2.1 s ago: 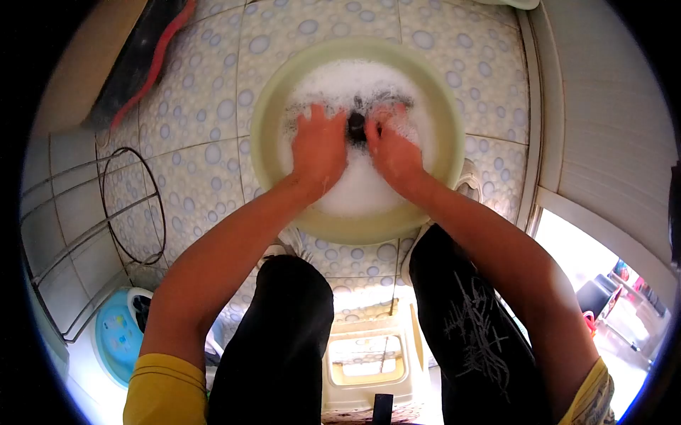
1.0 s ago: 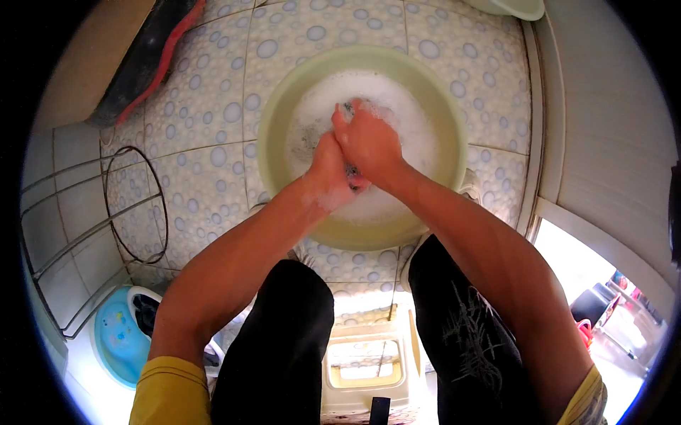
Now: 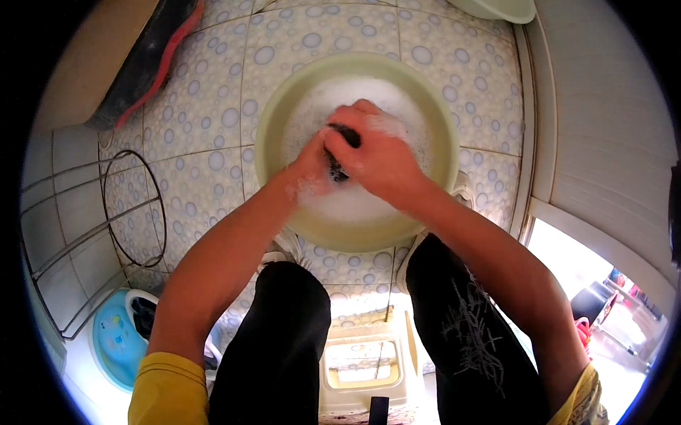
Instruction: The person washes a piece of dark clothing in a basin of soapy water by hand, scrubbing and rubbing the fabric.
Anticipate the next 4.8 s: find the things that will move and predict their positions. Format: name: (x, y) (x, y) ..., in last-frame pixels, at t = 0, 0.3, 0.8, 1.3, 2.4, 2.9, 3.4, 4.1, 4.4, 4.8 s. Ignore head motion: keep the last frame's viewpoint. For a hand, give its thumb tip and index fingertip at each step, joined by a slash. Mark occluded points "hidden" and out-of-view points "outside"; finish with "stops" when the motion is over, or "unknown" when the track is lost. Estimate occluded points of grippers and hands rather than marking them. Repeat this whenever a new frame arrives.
small black garment: (342, 149) (329, 137) (362, 140) (354, 139) (368, 140) (342, 154) (337, 160) (354, 149) (348, 167) (341, 192)
left hand: (344, 126)/(364, 130) (341, 120)/(371, 122) (348, 130)/(339, 125) (333, 117)/(327, 113) (359, 128)/(342, 130) (338, 137)/(346, 139) (338, 145)/(357, 159) (340, 153)/(334, 149) (341, 140)/(357, 150) (335, 157)/(353, 177)
right hand: (326, 137)/(331, 127) (317, 132)/(333, 124) (373, 132)/(383, 121) (373, 144)/(386, 129) (383, 108)/(393, 120) (348, 152)/(353, 146) (315, 134)/(333, 131) (350, 151)/(354, 141) (317, 161)/(328, 151) (307, 134)/(327, 145)

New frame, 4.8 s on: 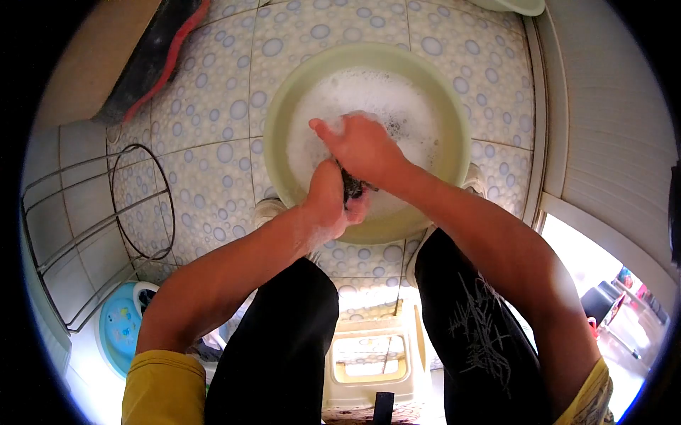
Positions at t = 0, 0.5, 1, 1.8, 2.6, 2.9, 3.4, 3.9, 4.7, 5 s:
small black garment: (351, 183) (363, 134) (343, 131) (364, 120) (361, 146) (360, 156) (364, 145) (363, 138) (361, 127) (378, 147)
left hand: (345, 148)/(364, 168) (336, 126)/(331, 124) (341, 108)/(363, 112) (342, 115)/(343, 119) (351, 126)/(380, 135) (357, 150)/(364, 175) (342, 160)/(353, 137) (344, 125)/(368, 124) (330, 140)/(331, 113) (369, 150)/(374, 134)
right hand: (316, 123)/(337, 136) (390, 111)/(397, 113) (335, 133)/(343, 123) (388, 94)/(398, 97) (333, 122)/(349, 126) (351, 106)/(368, 124) (376, 131)/(392, 120) (335, 140)/(339, 123) (391, 110)/(404, 100) (373, 133)/(385, 123)

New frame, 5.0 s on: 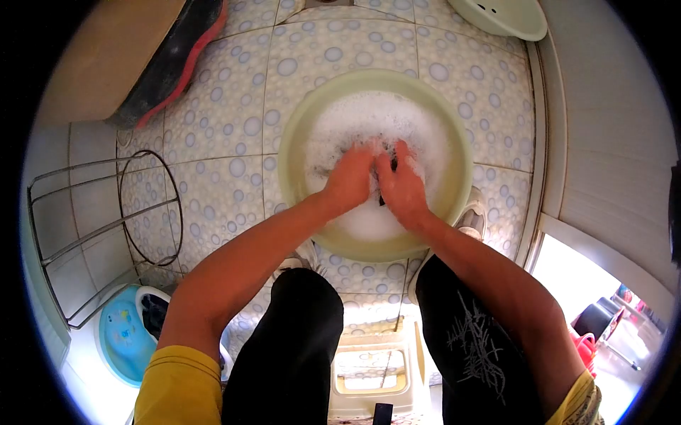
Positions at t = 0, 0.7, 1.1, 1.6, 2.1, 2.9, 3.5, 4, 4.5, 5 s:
small black garment: (385, 170) (386, 171) (376, 157) (387, 149) (387, 169) (379, 145) (369, 154) (388, 160) (374, 163) (359, 166)
left hand: (377, 173)/(382, 157) (398, 189)/(384, 201) (355, 177)/(355, 143) (387, 176)/(385, 166) (395, 191)/(376, 189) (358, 161)/(358, 154) (394, 171)/(399, 157) (386, 183)/(370, 171) (360, 173)/(357, 153) (386, 176)/(387, 155)
right hand: (381, 157)/(393, 147) (384, 118)/(385, 143) (401, 144)/(408, 140) (377, 138)/(387, 142) (382, 123)/(390, 138) (386, 170)/(387, 150) (353, 157)/(366, 137) (399, 123)/(412, 133) (385, 159)/(392, 147) (341, 165)/(353, 149)

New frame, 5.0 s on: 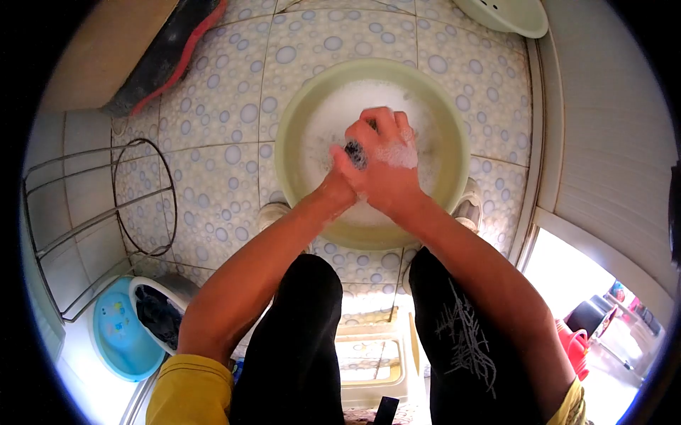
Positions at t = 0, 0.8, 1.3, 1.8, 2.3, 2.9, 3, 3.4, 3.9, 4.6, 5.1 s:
small black garment: (356, 153) (372, 140) (375, 154) (353, 141) (365, 142) (379, 145) (378, 151) (362, 133) (372, 145) (370, 157) (369, 138)
left hand: (384, 165)/(384, 143) (344, 161)/(344, 138) (355, 160)/(357, 139) (376, 181)/(380, 164) (345, 164)/(342, 135) (360, 160)/(357, 142) (364, 165)/(364, 146) (393, 185)/(389, 167) (361, 166)/(353, 148) (367, 169)/(369, 146) (388, 182)/(379, 170)
right hand: (338, 151)/(352, 136) (381, 150)/(394, 130) (375, 171)/(382, 144) (337, 143)/(352, 139) (377, 140)/(384, 123) (390, 158)/(396, 135) (382, 169)/(395, 138) (349, 140)/(360, 132) (383, 136)/(393, 120) (360, 174)/(369, 137) (357, 118)/(371, 139)

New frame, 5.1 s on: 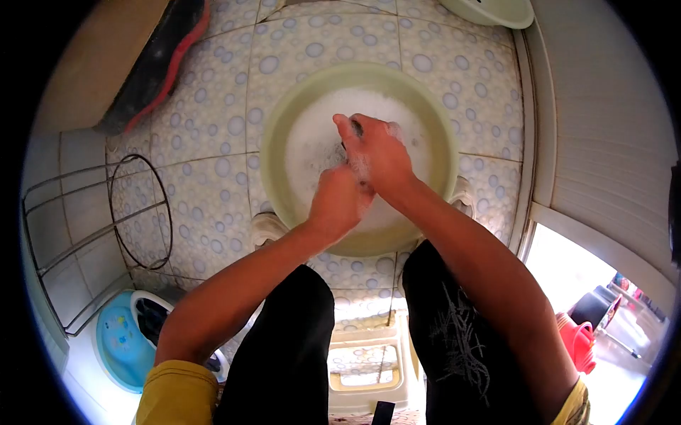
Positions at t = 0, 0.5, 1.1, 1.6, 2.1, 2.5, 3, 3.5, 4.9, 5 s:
small black garment: (352, 143) (360, 153) (358, 148) (376, 160) (355, 152) (353, 155) (335, 147) (358, 158) (352, 173) (349, 172)
left hand: (374, 187)/(365, 175) (332, 167)/(330, 144) (368, 165)/(363, 143) (387, 192)/(380, 167) (327, 163)/(335, 139) (337, 175)/(331, 146) (371, 179)/(364, 150) (336, 177)/(323, 161) (370, 191)/(363, 172) (363, 195)/(353, 181)
right hand: (338, 124)/(355, 145) (375, 171)/(377, 151) (371, 164)/(366, 138) (363, 117)/(375, 112) (378, 154)/(382, 137) (368, 159)/(371, 147) (320, 149)/(333, 141) (377, 126)/(393, 135) (318, 124)/(335, 125) (328, 118)/(344, 132)

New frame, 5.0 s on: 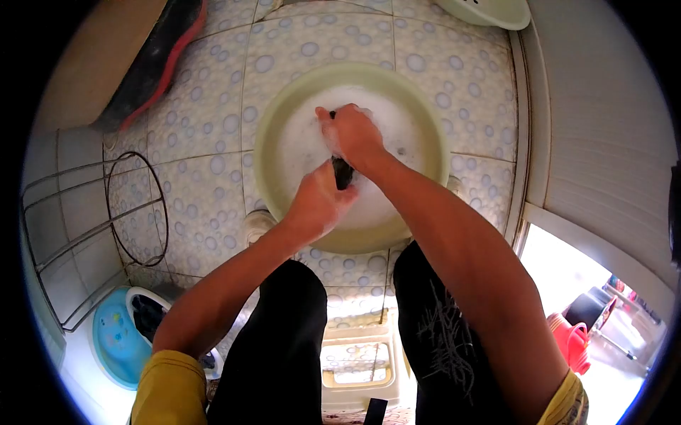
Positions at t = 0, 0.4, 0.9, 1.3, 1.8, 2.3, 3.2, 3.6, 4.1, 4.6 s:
small black garment: (342, 170) (354, 163) (353, 157) (320, 157) (347, 165) (341, 159) (328, 145) (348, 161) (348, 168) (347, 177)
left hand: (355, 193)/(345, 179) (331, 167)/(335, 151) (336, 165)/(331, 146) (365, 175)/(362, 156) (350, 194)/(336, 179) (326, 158)/(323, 152) (377, 187)/(376, 167) (333, 189)/(321, 178) (321, 167)/(322, 162) (363, 190)/(367, 176)
right hand: (322, 118)/(337, 131) (370, 145)/(377, 136) (378, 128)/(384, 139) (307, 159)/(316, 146) (333, 116)/(348, 121) (361, 143)/(367, 134) (310, 146)/(328, 145) (356, 114)/(369, 129) (361, 148)/(366, 134) (325, 165)/(339, 161)

